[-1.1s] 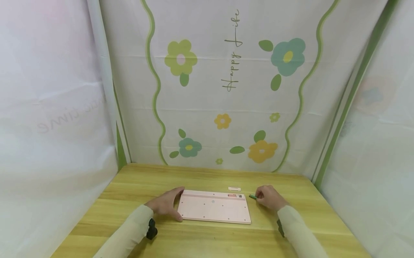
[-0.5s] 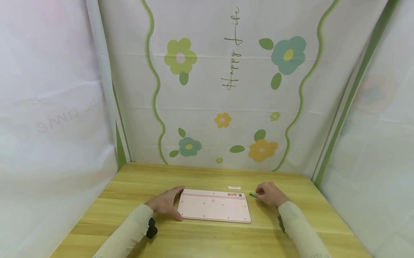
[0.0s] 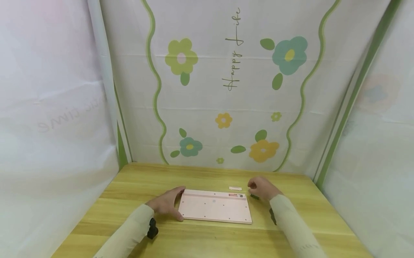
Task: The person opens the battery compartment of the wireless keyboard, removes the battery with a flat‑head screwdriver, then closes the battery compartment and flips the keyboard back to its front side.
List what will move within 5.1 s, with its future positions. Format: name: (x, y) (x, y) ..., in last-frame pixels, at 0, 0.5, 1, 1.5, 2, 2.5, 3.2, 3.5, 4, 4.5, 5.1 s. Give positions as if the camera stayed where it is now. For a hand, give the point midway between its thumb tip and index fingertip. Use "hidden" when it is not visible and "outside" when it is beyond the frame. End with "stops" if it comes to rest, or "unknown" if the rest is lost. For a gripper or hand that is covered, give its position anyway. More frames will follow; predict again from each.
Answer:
right hand: (249, 191) (237, 188) (236, 190) (239, 190) (240, 192) (238, 194) (237, 196) (237, 197) (236, 197) (236, 198) (239, 199)

